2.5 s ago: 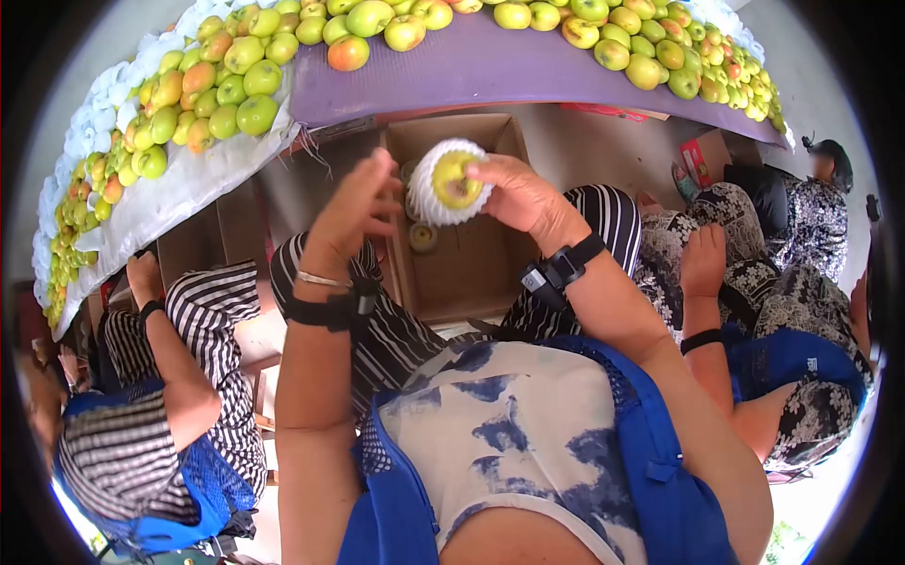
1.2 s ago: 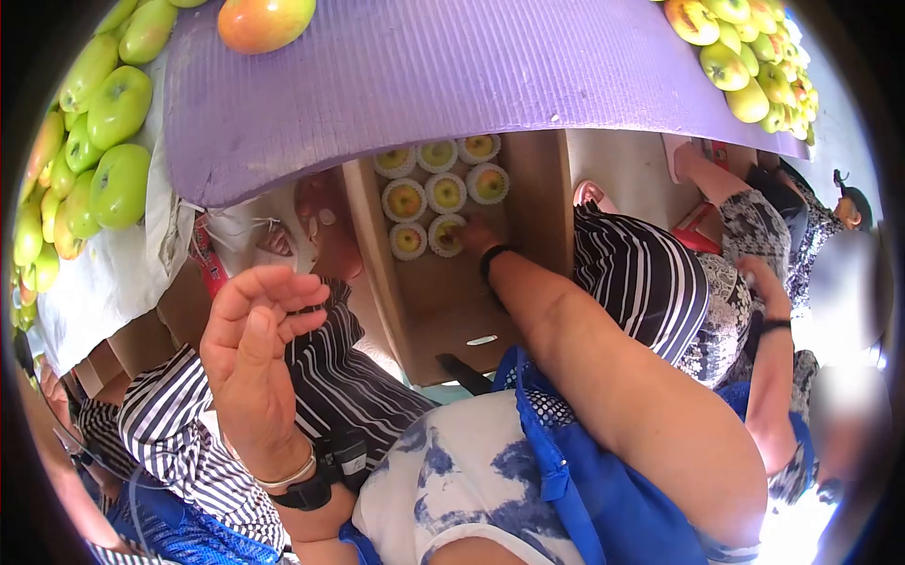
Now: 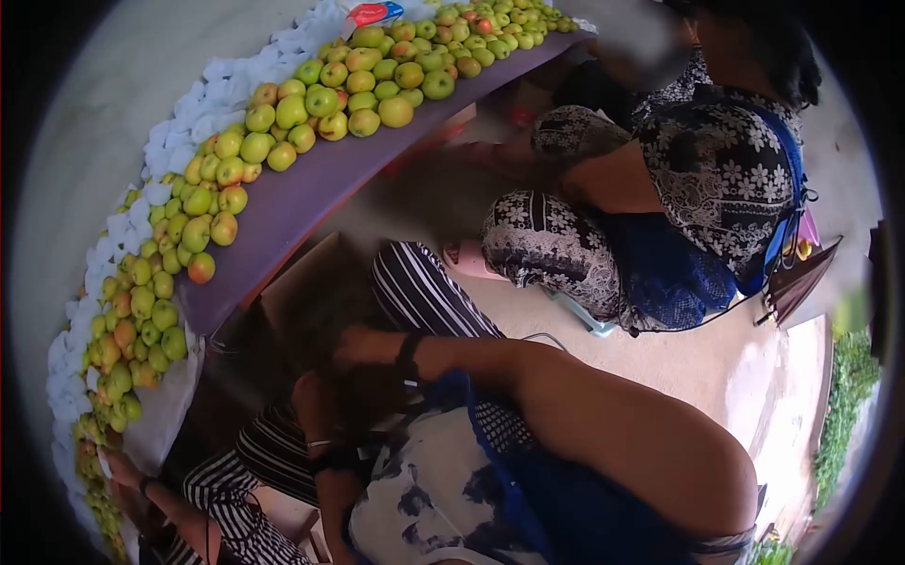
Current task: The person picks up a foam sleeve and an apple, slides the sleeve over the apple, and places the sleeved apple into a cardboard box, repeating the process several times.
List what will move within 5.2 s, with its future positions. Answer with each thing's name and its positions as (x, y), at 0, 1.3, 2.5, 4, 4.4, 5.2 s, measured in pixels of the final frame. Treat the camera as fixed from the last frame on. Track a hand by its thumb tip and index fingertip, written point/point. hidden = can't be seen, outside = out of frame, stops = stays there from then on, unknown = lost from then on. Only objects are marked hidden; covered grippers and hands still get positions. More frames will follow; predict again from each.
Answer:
white foam net sleeve: hidden hidden hidden (192, 286) (189, 286) (211, 279)
left hand: (324, 382)/(320, 372) (330, 386)/(325, 388) (218, 303)/(222, 294) (186, 299)/(189, 287) (183, 301)/(186, 292) (192, 294)/(193, 285)
right hand: (342, 359)/(342, 355) (332, 379)/(337, 375) (222, 121)/(227, 114) (208, 284)/(200, 271) (204, 273)/(198, 269) (206, 244)/(206, 253)

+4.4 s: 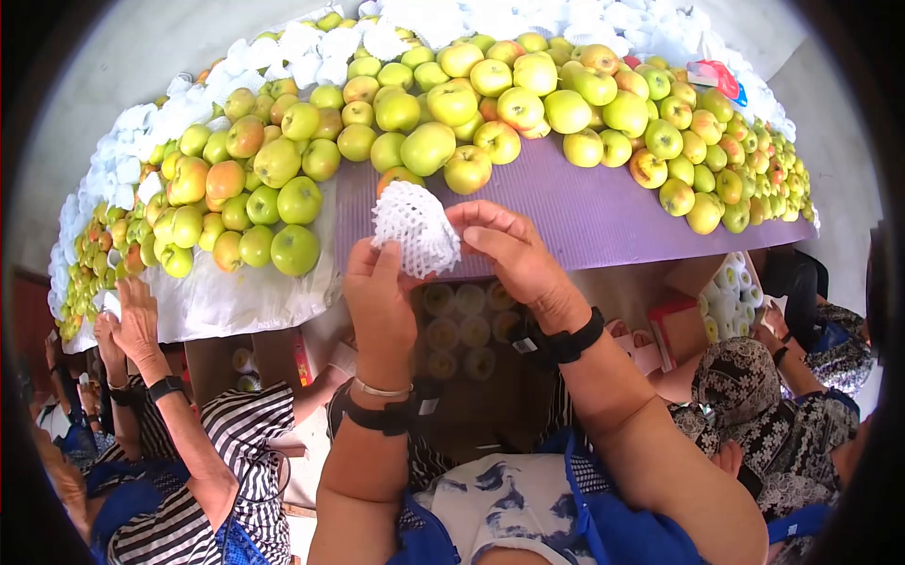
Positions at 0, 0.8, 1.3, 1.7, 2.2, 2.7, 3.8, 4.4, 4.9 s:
white foam net sleeve: (416, 230) (468, 254) (470, 254) (448, 228) (453, 283) (429, 273) (487, 323) (436, 306) (400, 294)
left hand: (390, 243)/(399, 231) (420, 251)/(425, 233) (405, 245)/(434, 217) (405, 247)/(435, 219) (440, 272)/(450, 239) (420, 256)/(403, 212) (562, 434)/(526, 420) (390, 389)/(426, 397) (288, 274)/(364, 263)
right hand: (463, 239)/(450, 219) (490, 199)/(480, 209) (496, 213)/(482, 220) (463, 272)/(454, 187) (446, 319)/(425, 279) (434, 301)/(428, 305) (447, 293)/(487, 299) (404, 327)/(433, 323) (411, 308)/(420, 300)

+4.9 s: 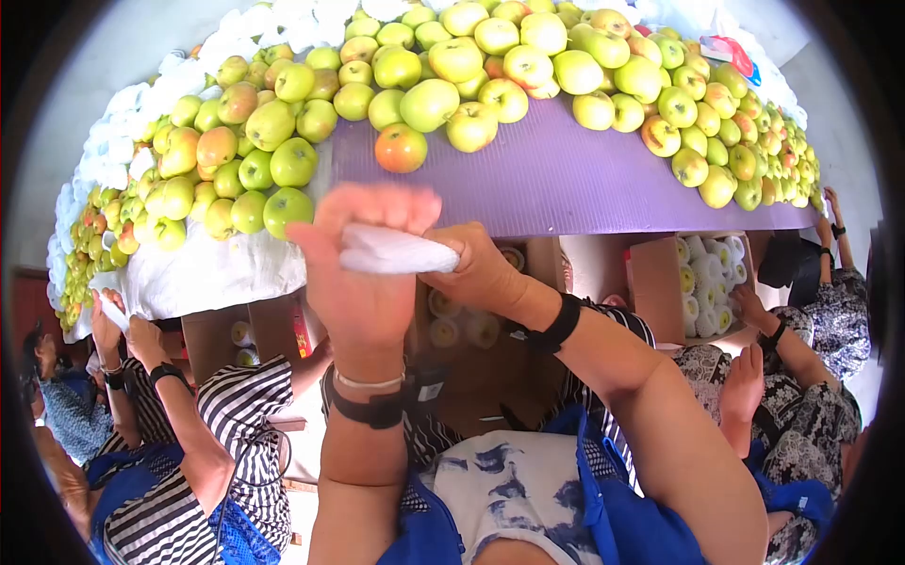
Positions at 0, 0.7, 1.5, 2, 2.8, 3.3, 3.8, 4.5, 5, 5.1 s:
white foam net sleeve: (397, 251) (434, 232) (390, 228) (380, 229) (325, 205) (342, 190) (363, 182) (387, 179) stops
large green apple: (430, 106) (430, 106) (430, 106) (434, 114) (493, 101) (442, 164) (423, 201) (429, 166) (440, 167) (439, 170)
left hand: (271, 229)/(355, 211) (414, 228)/(413, 201) (356, 213)/(360, 216) (349, 216)/(354, 217) (303, 210)/(305, 208) (344, 197)/(335, 205) (403, 202)/(384, 204) (382, 200)/(376, 195) (370, 199)/(367, 189) (388, 202)/(383, 196)
right hand: (410, 269)/(421, 261) (439, 253)/(451, 229) (440, 126)/(473, 73) (428, 139)/(454, 89) (497, 112)/(499, 73) (460, 184)/(423, 125) (453, 206)/(400, 171) (420, 202)/(425, 135) (433, 201)/(439, 137) (429, 206)/(438, 141)

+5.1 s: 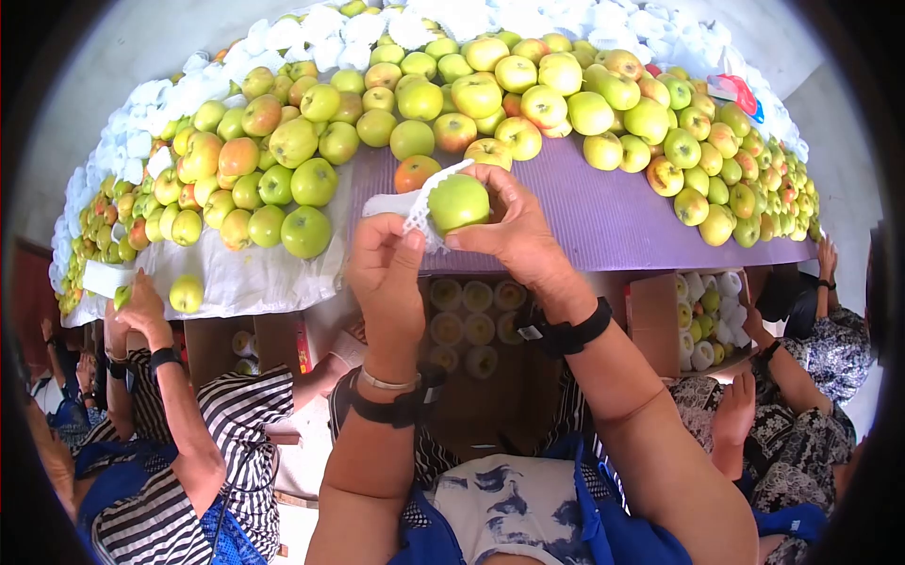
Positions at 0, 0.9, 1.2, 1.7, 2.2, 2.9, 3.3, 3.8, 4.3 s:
white foam net sleeve: (414, 209) (429, 215) (429, 211) (448, 200) (447, 199) (437, 222) (435, 208) (443, 200) (466, 211)
large green apple: (457, 205) (429, 214) (427, 214) (458, 210) (450, 209) (438, 225) (437, 211) (444, 208) (458, 221)
left hand: (412, 233)/(407, 227) (413, 220)/(403, 195) (413, 221)/(398, 195) (421, 232)/(406, 213) (439, 238)/(411, 203) (416, 225)/(423, 196) (410, 221)/(413, 190) (429, 233)/(423, 203) (406, 231)/(420, 204)
right hand: (448, 239)/(459, 178) (462, 218)/(473, 155) (464, 218)/(470, 195) (455, 248)/(451, 171) (449, 241)/(457, 163) (472, 196)/(488, 168) (450, 242)/(450, 182) (459, 223)/(457, 173) (509, 192)/(535, 173)

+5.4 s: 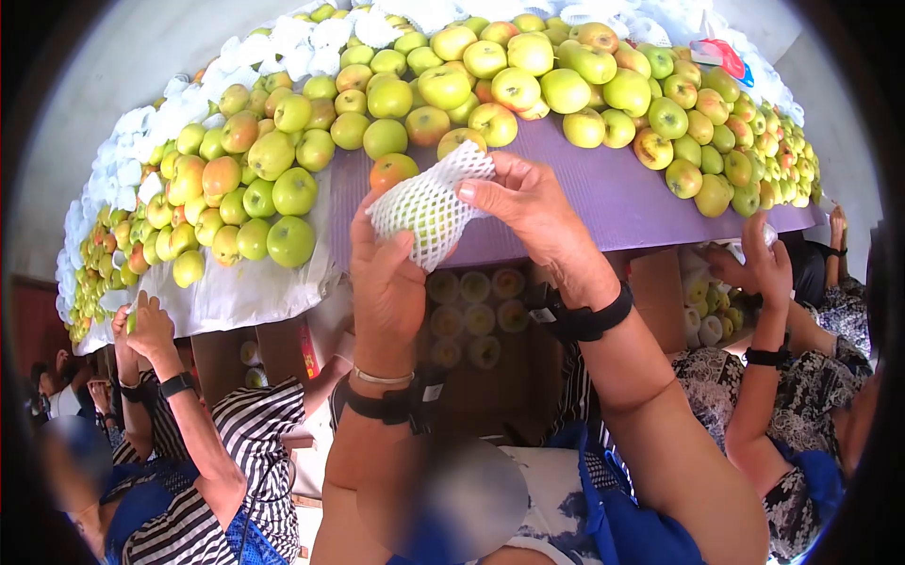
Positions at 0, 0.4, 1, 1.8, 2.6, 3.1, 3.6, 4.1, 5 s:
white foam net sleeve: (428, 209) (445, 214) (431, 219) (415, 202) (416, 227) (460, 241) (419, 219) (403, 225) (436, 222)
large green apple: (420, 219) (436, 225) (426, 232) (417, 209) (425, 227) (465, 243) (415, 212) (401, 219) (437, 217)
left hand: (404, 233)/(390, 189) (418, 234)/(411, 194) (441, 243)/(408, 206) (387, 231)/(399, 199) (363, 221)/(402, 185) (400, 227)/(440, 196) (366, 222)/(395, 184) (375, 227)/(394, 192) (385, 225)/(422, 203)
right hand: (459, 187)/(459, 180) (445, 203)/(448, 185) (449, 215)/(437, 186) (410, 254)/(409, 235) (464, 201)/(446, 171) (469, 173)/(457, 186) (466, 197)/(452, 189) (450, 212)/(454, 194) (443, 261)/(430, 161)

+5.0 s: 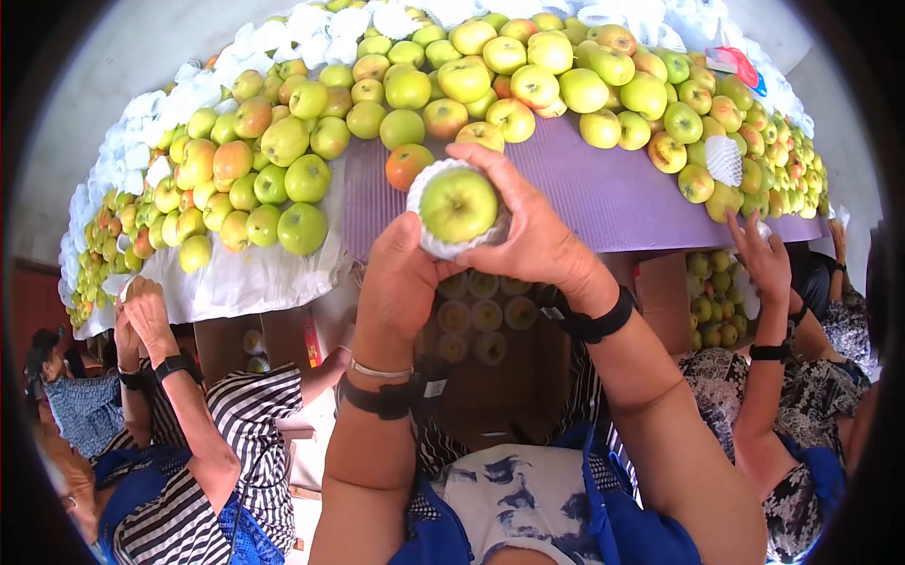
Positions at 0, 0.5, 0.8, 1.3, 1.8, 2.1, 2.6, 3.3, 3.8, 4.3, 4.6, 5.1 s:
white foam net sleeve: (457, 210) (440, 212) (451, 219) (458, 221) (559, 195) (565, 350) (519, 347) stops
large green apple: (458, 206) (441, 211) (451, 219) (459, 219) (561, 188) (568, 346) (519, 346) stops
left hand: (406, 211)/(442, 192) (422, 226)/(417, 185) (428, 230)/(428, 189) (434, 229)/(443, 197) (372, 220)/(420, 206) (342, 238)/(385, 229) (306, 257)/(349, 243) (332, 260)/(386, 243) (373, 262)/(408, 254) (377, 269)/(406, 254) stops
right hand: (463, 250)/(454, 149) (462, 230)/(463, 148) (474, 217)/(453, 190) (479, 207)/(458, 191) (578, 196)/(560, 145) (594, 355)/(577, 302) (514, 338)/(519, 342) (503, 352)/(518, 340) (507, 363)/(521, 344) (520, 347)/(516, 350) (488, 347)/(488, 348) (482, 349)/(492, 343)

